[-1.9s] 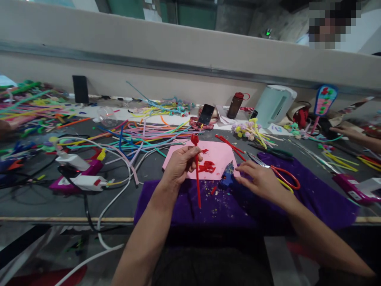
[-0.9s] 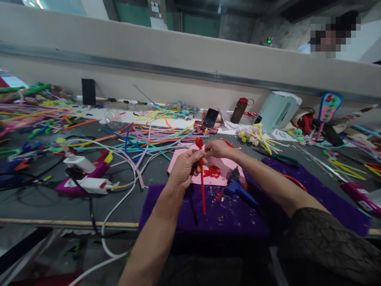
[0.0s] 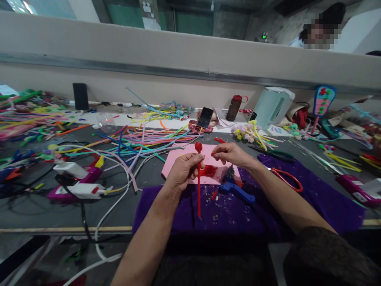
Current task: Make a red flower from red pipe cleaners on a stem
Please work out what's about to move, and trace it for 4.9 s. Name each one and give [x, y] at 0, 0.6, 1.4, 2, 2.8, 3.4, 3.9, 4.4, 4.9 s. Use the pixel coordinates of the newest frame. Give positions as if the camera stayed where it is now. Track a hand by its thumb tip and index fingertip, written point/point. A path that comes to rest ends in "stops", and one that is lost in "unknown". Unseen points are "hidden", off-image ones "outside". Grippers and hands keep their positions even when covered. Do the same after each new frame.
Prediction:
right hand: [215, 158]/[213, 157] [213, 162]/[210, 163] [214, 158]/[211, 160] [208, 157]/[206, 157] [214, 164]/[212, 163] [210, 161]/[209, 164] stops

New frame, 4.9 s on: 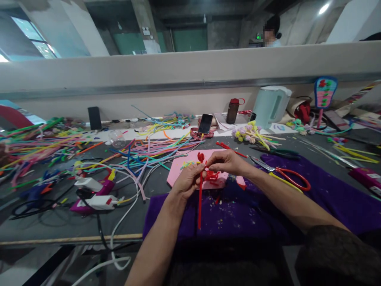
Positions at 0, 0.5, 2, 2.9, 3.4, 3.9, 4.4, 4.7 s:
red pipe cleaner flower on stem: [201, 187] [199, 191] [193, 192] [193, 187] [195, 188] [204, 184] [204, 179] [205, 181]
short red pipe cleaner piece: [207, 168] [213, 159] [212, 167] hidden hidden hidden hidden hidden
left hand: [205, 165]/[206, 173] [206, 168]/[209, 173] [212, 174]/[214, 181] [205, 167]/[209, 174] [207, 168]/[211, 174] [198, 162]/[205, 161] [198, 163]/[200, 162] [197, 163]/[199, 161]
right hand: [210, 169]/[207, 168] [218, 159]/[216, 159] [217, 167]/[213, 170] [220, 151]/[215, 151] [215, 157]/[210, 155] [203, 176]/[204, 181] [202, 176]/[205, 180] [201, 176]/[203, 181]

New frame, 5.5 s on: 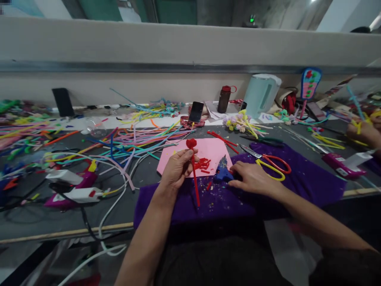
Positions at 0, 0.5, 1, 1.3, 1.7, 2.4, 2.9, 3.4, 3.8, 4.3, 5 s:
blue hot glue gun: [227, 174] [240, 155] [232, 150] [228, 155] [224, 155] [221, 156] [220, 158] [220, 159] [221, 151] [221, 157] [228, 160]
right hand: [231, 181]/[233, 172] [242, 164]/[236, 163] [238, 161]/[229, 164] [235, 167]/[225, 175] [228, 169]/[229, 183] [224, 169]/[225, 180] [222, 171]/[225, 182] [222, 172]/[224, 182] [225, 162]/[225, 179] [224, 170]/[227, 182] [230, 172]/[231, 174]

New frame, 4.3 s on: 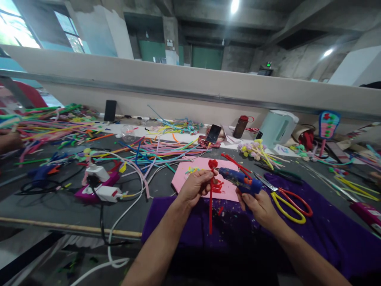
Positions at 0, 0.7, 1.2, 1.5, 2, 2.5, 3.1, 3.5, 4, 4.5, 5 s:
red pipe cleaner flower on stem: [211, 193] [211, 191] [210, 188] [210, 188] [210, 189] [212, 189] [214, 194] [218, 195] [216, 193] [217, 196] [217, 198]
blue hot glue gun: [242, 180] [249, 185] [246, 200] [248, 207] stops
left hand: [214, 173]/[216, 176] [213, 173]/[216, 174] [212, 171]/[215, 171] [213, 172]/[215, 172] [213, 172]/[216, 173] [215, 174]/[217, 174] [219, 176]/[219, 180] [221, 177]/[221, 186] [218, 174]/[218, 183] [221, 176]/[219, 185] [222, 178]/[219, 186]
right hand: [243, 194]/[244, 208] [249, 198]/[249, 201] [253, 207]/[250, 197] [236, 188]/[233, 189] [225, 182]/[223, 184] [228, 178]/[227, 177] [225, 178]/[225, 180] [223, 179]/[224, 182] [230, 175]/[228, 174] [225, 180]/[223, 181] [226, 180]/[224, 180]

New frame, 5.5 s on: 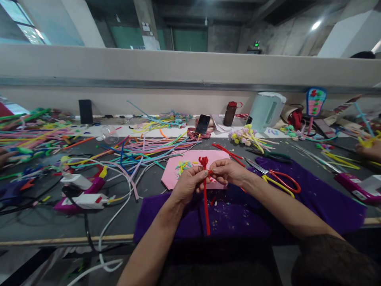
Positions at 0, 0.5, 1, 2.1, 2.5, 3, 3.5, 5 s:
red pipe cleaner flower on stem: [205, 192] [204, 192] [200, 194] [197, 199] [197, 199] [196, 200] [196, 200] [192, 197]
left hand: [209, 172]/[208, 177] [208, 170]/[207, 178] [208, 172]/[209, 179] [210, 176]/[212, 182] [210, 176]/[213, 182] [209, 176]/[212, 182] [209, 176]/[212, 182] [213, 180]/[214, 188]

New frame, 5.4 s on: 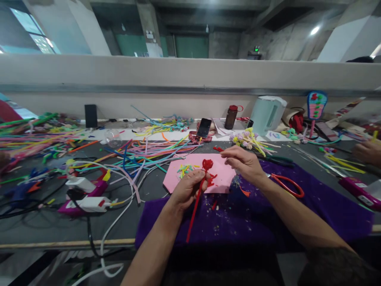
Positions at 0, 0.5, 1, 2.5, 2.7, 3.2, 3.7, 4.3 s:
red pipe cleaner flower on stem: [198, 197] [204, 193] [204, 195] [200, 191] [201, 191] [201, 187] [204, 189] [205, 191]
left hand: [206, 173]/[209, 178] [209, 178]/[210, 181] [211, 179]/[211, 182] [204, 171]/[206, 174] [204, 172]/[206, 174] [202, 171]/[206, 172] [208, 174]/[208, 180] [210, 176]/[209, 185]
right hand: [227, 161]/[220, 157] [220, 174]/[214, 171] [222, 167]/[219, 169] [220, 177]/[218, 179] [219, 181]/[216, 183] [214, 180]/[213, 181] [216, 176]/[215, 175] [214, 181]/[212, 181]

